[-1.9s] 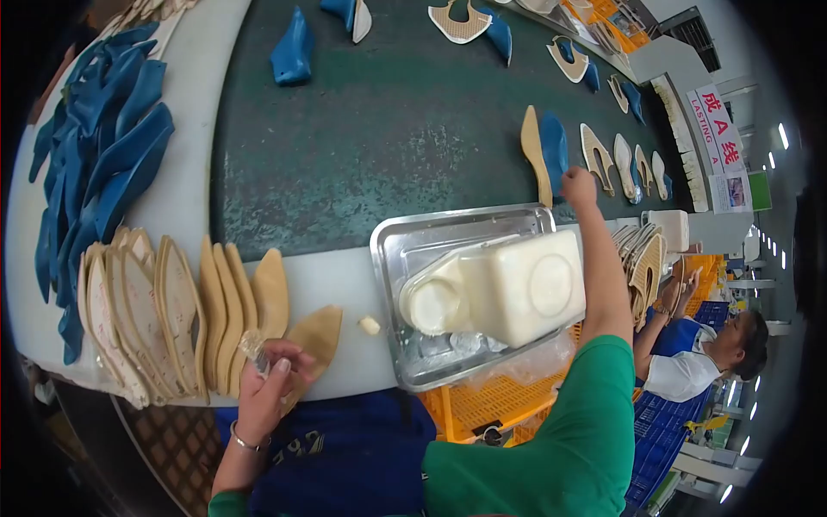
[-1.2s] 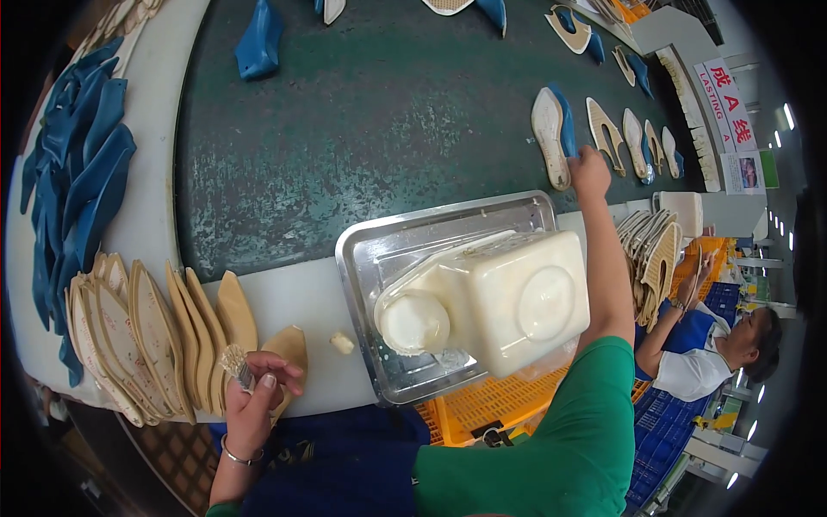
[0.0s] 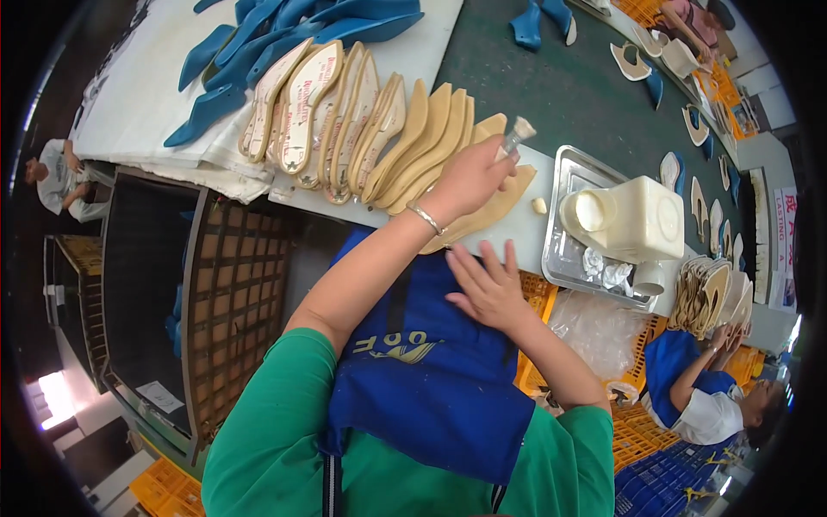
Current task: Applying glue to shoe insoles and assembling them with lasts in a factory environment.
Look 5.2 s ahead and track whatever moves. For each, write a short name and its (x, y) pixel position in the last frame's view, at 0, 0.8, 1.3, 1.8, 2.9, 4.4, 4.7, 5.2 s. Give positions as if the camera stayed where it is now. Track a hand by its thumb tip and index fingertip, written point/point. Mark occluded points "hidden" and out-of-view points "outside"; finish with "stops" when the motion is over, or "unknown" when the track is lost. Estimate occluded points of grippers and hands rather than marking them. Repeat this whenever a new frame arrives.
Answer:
glue brush: (513, 140) (544, 232) (643, 254) (636, 240) (626, 246) (618, 201) (599, 226) (551, 249)
tan insole with white underside: (488, 209) (488, 209) (486, 201) (488, 192) (508, 213) (511, 223) (508, 221) (503, 223)
left hand: (515, 164)/(507, 164) (547, 202)/(568, 197) (461, 243)/(470, 216) (469, 226)/(475, 202) (489, 212)/(509, 215) (478, 224)/(502, 229) (477, 219)/(502, 224) (478, 214)/(504, 221)
right hand: (451, 295)/(451, 257) (545, 252)/(556, 240) (652, 267)/(639, 263) (645, 241)/(645, 239) (641, 250)/(637, 247) (628, 197)/(623, 199) (604, 219)/(600, 222) (547, 248)/(549, 248)

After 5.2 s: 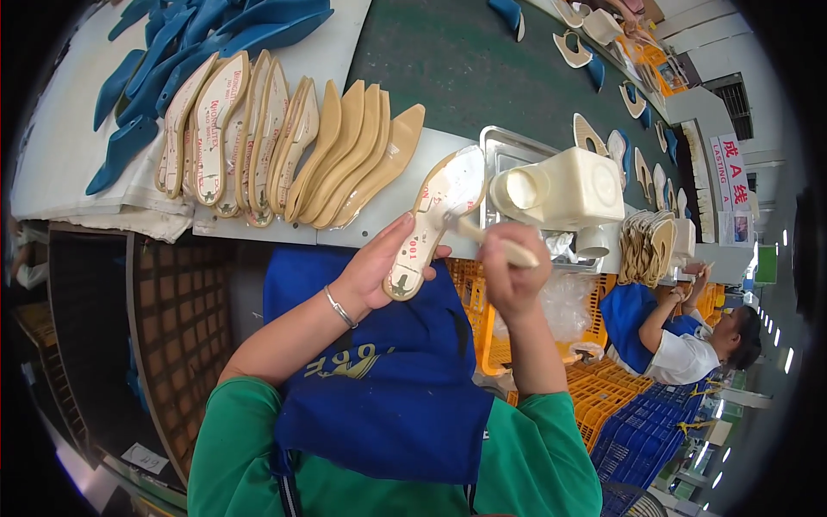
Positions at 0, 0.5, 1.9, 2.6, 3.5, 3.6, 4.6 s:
glue brush: (491, 240) (495, 217) (495, 187) (534, 167) (464, 178) (461, 178) (503, 219)
tan insole with white underside: (435, 217) (425, 221) (438, 217) (444, 220) (438, 123) (439, 118) (499, 113)
blue shoe last: (283, 30) (283, 30) (283, 30) (283, 30) (283, 30) (283, 30) (357, 30)
left hand: (409, 214)/(436, 215) (407, 215)/(433, 214) (405, 220)/(429, 218) (392, 220)/(423, 222) (395, 131)/(432, 129) (397, 127)/(434, 125) (372, 42)/(364, 32)
right hand: (487, 240)/(489, 240) (502, 213)/(502, 212) (483, 180)/(497, 186) (533, 155)/(540, 163) (459, 173)/(455, 173) (444, 177)/(442, 174) (480, 216)/(483, 211)

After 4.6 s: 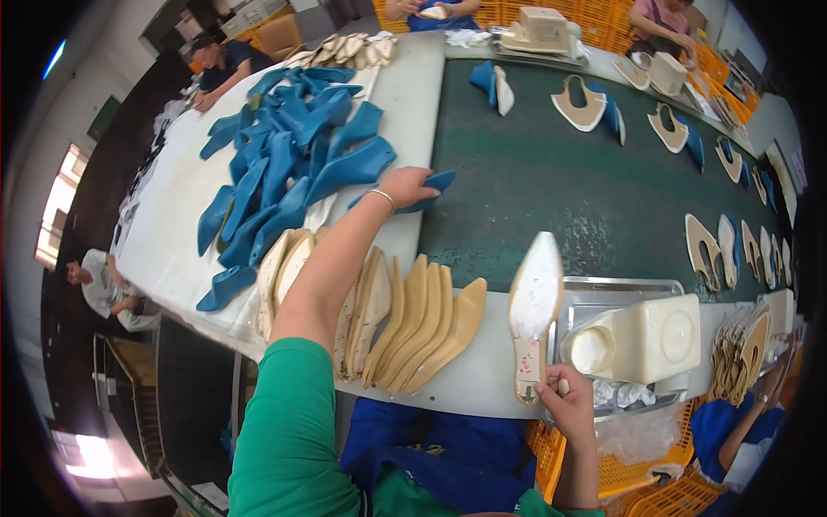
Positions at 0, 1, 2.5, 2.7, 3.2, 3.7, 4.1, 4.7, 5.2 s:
glue brush: (560, 388) (593, 433) hidden (678, 241) (709, 201) (728, 223) (756, 279) (604, 408) (605, 363)
tan insole with white underside: (534, 314) (588, 347) (654, 225) (666, 234) stops
blue shoe last: (411, 191) (594, 221) (679, 228) stops
blue shoe last: (353, 168) (353, 168) (353, 168) (358, 165) (375, 152) (504, 200) (529, 205) (519, 273) (519, 273)
left hand: (435, 192)/(427, 178) (587, 232)/(558, 191) (345, 206)/(337, 194) (342, 175)/(337, 168) (339, 163)/(330, 158) (492, 137)/(483, 130) (505, 185)/(506, 172) (394, 321)/(380, 318) (360, 334)/(364, 322)
right hand: (536, 387)/(540, 380) (571, 431)/(576, 419) (670, 260)/(676, 257) (678, 250)/(685, 248) (689, 193)/(693, 205) (704, 207)/(705, 216) (739, 250)/(733, 251) (660, 392)/(628, 389) (607, 358)/(607, 358)

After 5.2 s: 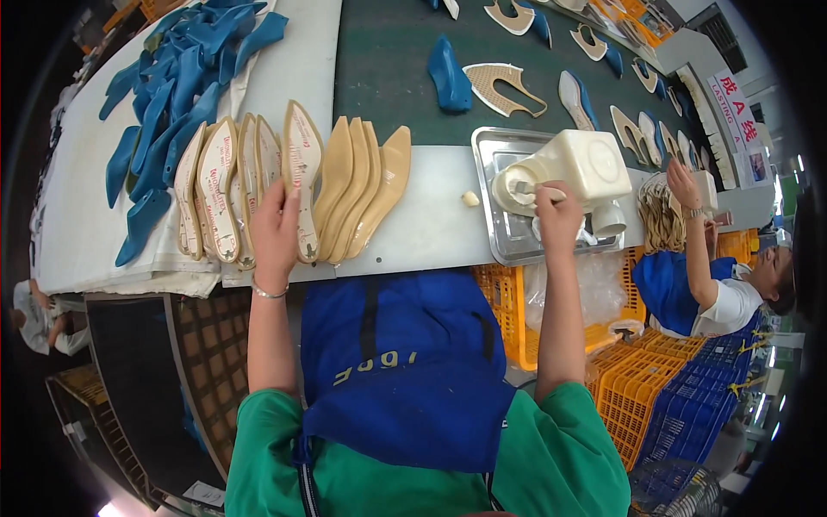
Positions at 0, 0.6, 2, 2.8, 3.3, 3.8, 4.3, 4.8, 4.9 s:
glue brush: (540, 194) (555, 222) (515, 173) (519, 166) (455, 255) (447, 261) (432, 258) (460, 146) (465, 131)
tan insole with white underside: (302, 178) (405, 223) (414, 240) (413, 239) (402, 236) (393, 241) (381, 235) (398, 235) (398, 237)
left hand: (293, 195)/(295, 184) (377, 221)/(407, 210) (397, 259)/(419, 243) (392, 262)/(418, 248) (389, 243)/(413, 226) (380, 232)/(404, 215) (368, 230)/(400, 216) (387, 245)/(411, 224) (388, 247)/(410, 226)
right hand: (541, 187)/(541, 190) (572, 216)/(562, 219) (515, 166)/(511, 171) (515, 152)/(510, 161) (454, 245)/(454, 249) (446, 249)/(448, 254) (423, 247)/(427, 252) (450, 125)/(457, 144) (467, 106)/(471, 128)

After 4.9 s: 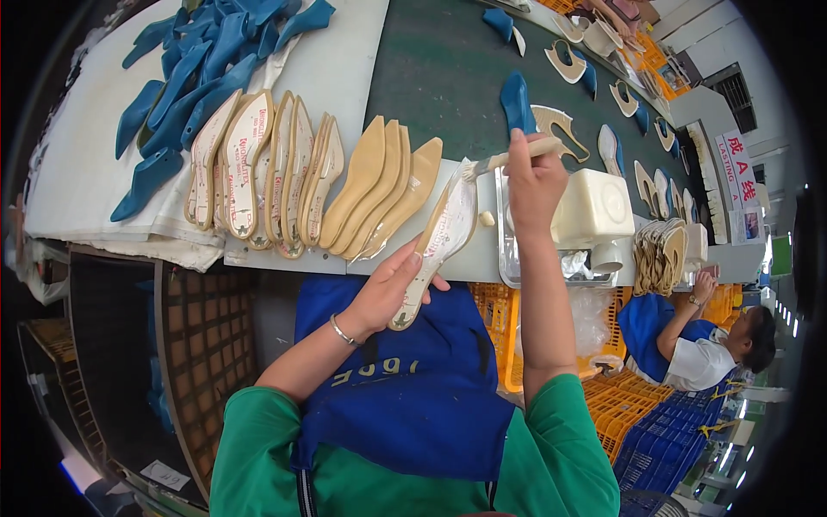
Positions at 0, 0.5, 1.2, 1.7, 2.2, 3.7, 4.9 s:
glue brush: (509, 156) (554, 234) (560, 267) (557, 271) (548, 258) (510, 223) (513, 239)
tan insole with white underside: (437, 243) (415, 136) (500, 105) (504, 99) (540, 122) stops
blue shoe last: (305, 22) (305, 22) (305, 22) (305, 22) (305, 22) (322, 31) (318, 31)
left hand: (416, 251)/(435, 235) (398, 125)/(425, 122) (504, 111)/(507, 105) (520, 117)/(517, 109) (374, 25)/(369, 29) (301, 42)/(321, 17) (215, 118)/(200, 113)
right hand: (517, 134)/(514, 155) (576, 224)/(567, 229) (568, 268)/(567, 267) (574, 269)/(568, 273) (569, 256)/(562, 260) (522, 217)/(520, 225) (527, 236)/(524, 240)

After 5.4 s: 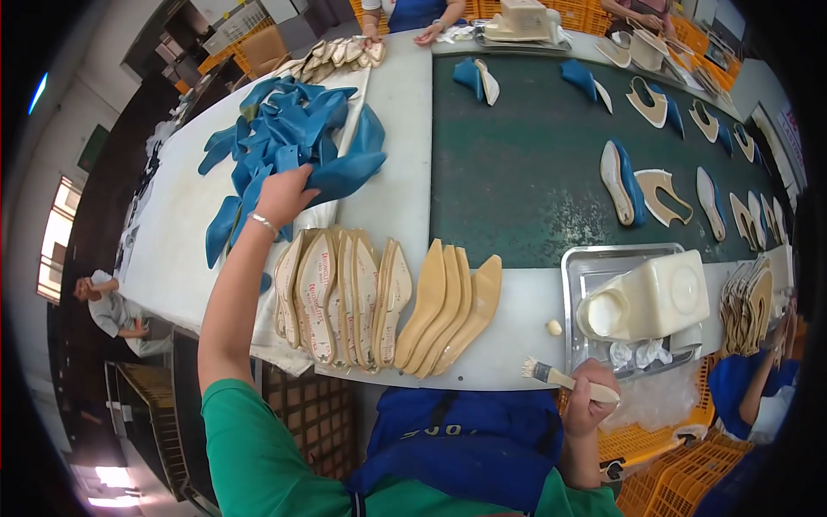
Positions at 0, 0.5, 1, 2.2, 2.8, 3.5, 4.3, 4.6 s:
glue brush: (569, 381) (595, 380) (603, 386) (627, 320) (630, 359) (587, 358) (576, 339) (539, 393)
tan insole with white underside: (393, 300) hidden hidden (396, 286) (486, 337) (494, 358) stops
blue shoe last: (336, 176) (467, 161) (498, 197) (504, 234) stops
left hand: (316, 193)/(308, 179) (463, 186)/(463, 167) (484, 203)/(480, 181) (387, 320)/(391, 296) (456, 351)/(481, 335) (458, 376)/(486, 366) (457, 380)/(484, 376) (453, 376)/(481, 375)
right hand: (577, 376)/(576, 379) (599, 377)/(600, 380) (608, 381)/(607, 384) (626, 312)/(624, 314) (650, 354)/(638, 355) (571, 352)/(574, 352) (566, 342)/(570, 343) (544, 382)/(548, 386)

